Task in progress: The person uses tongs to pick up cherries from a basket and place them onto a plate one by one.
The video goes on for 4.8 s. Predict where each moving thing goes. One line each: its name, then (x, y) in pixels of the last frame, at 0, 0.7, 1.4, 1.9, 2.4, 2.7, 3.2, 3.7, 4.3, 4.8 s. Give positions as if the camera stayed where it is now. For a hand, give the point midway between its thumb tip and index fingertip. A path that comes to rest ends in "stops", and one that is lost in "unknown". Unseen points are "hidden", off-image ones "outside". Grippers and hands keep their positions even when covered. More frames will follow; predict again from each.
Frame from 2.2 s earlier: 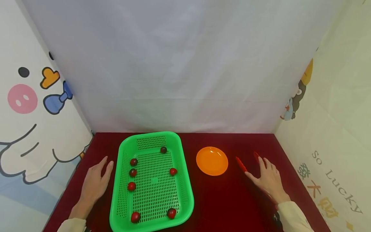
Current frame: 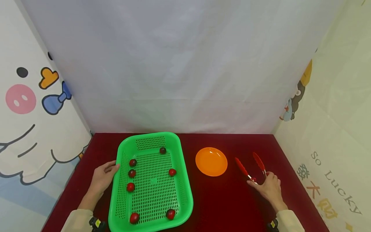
red and steel tongs: (258, 175) (258, 173) (254, 166) (249, 162) (242, 160) (237, 159) (229, 158) (219, 159) (207, 161) (201, 162)
right hand: (251, 175) (250, 170) (245, 162) (241, 160) (234, 157) (229, 156) (222, 155) (212, 158) (201, 159) (196, 162)

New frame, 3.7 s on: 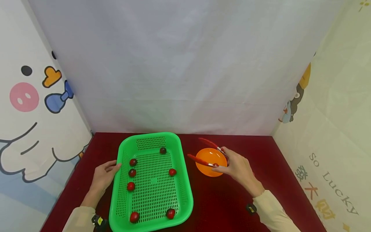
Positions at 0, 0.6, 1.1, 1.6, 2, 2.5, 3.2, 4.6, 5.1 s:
red and steel tongs: (219, 159) (208, 161) (201, 162) (195, 164) (190, 166) (186, 167) (183, 169) (188, 168) (191, 164)
bright red cherry: (172, 173) (172, 173) (172, 173) (172, 173) (172, 173) (172, 173) (172, 173) (169, 167) (168, 159)
right hand: (212, 158) (201, 159) (196, 162) (191, 164) (184, 167) (183, 169) (182, 173) (182, 168) (185, 164)

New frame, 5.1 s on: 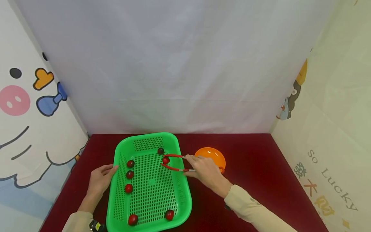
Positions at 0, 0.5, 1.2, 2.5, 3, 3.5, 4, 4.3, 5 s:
red and steel tongs: (189, 164) (196, 161) (210, 158) (224, 165) stops
bright red cherry: (166, 160) (172, 152) (189, 145) (206, 152) stops
right hand: (183, 164) (190, 161) (204, 158) (217, 162) (219, 164) (218, 164) (218, 165) (218, 165) (216, 162)

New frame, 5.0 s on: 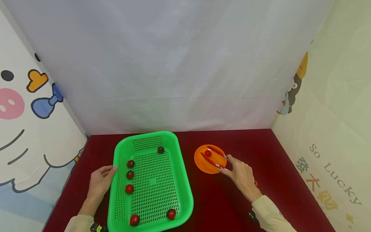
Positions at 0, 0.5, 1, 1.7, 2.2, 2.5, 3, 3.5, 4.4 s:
red and steel tongs: (224, 163) (222, 160) (219, 159) (210, 161) (205, 165) (203, 170) (199, 175) (196, 183) (190, 193)
right hand: (218, 160) (214, 158) (211, 157) (205, 160) (199, 165) (196, 170) (193, 176) (192, 184) (190, 195)

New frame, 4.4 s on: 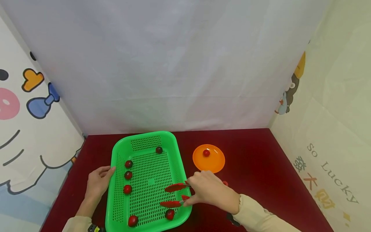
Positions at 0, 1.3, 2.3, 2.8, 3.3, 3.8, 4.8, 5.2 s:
red and steel tongs: (188, 193) (186, 203) (186, 195) (188, 189) (193, 181) (200, 175) (214, 169) (218, 168)
dark red cherry: (170, 214) (170, 214) (163, 199) (161, 187) (164, 175) (172, 164) (190, 153) (194, 152)
right hand: (188, 195) (183, 203) (182, 195) (184, 188) (188, 181) (196, 176) (209, 168) (211, 166)

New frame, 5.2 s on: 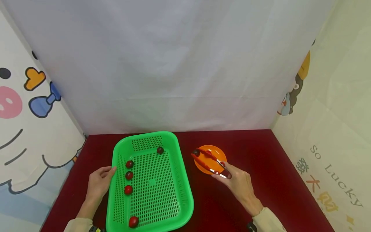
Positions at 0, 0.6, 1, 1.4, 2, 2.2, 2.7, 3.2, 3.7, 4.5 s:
red and steel tongs: (220, 169) (223, 170) (223, 171) (223, 172) (222, 172) (222, 172) (222, 171) (221, 166) (217, 161) (211, 154)
dark red cherry: (196, 153) (201, 155) (203, 158) stops
right hand: (213, 168) (216, 168) (216, 169) (216, 169) (215, 169) (215, 169) (214, 168) (214, 165) (211, 160) (205, 153)

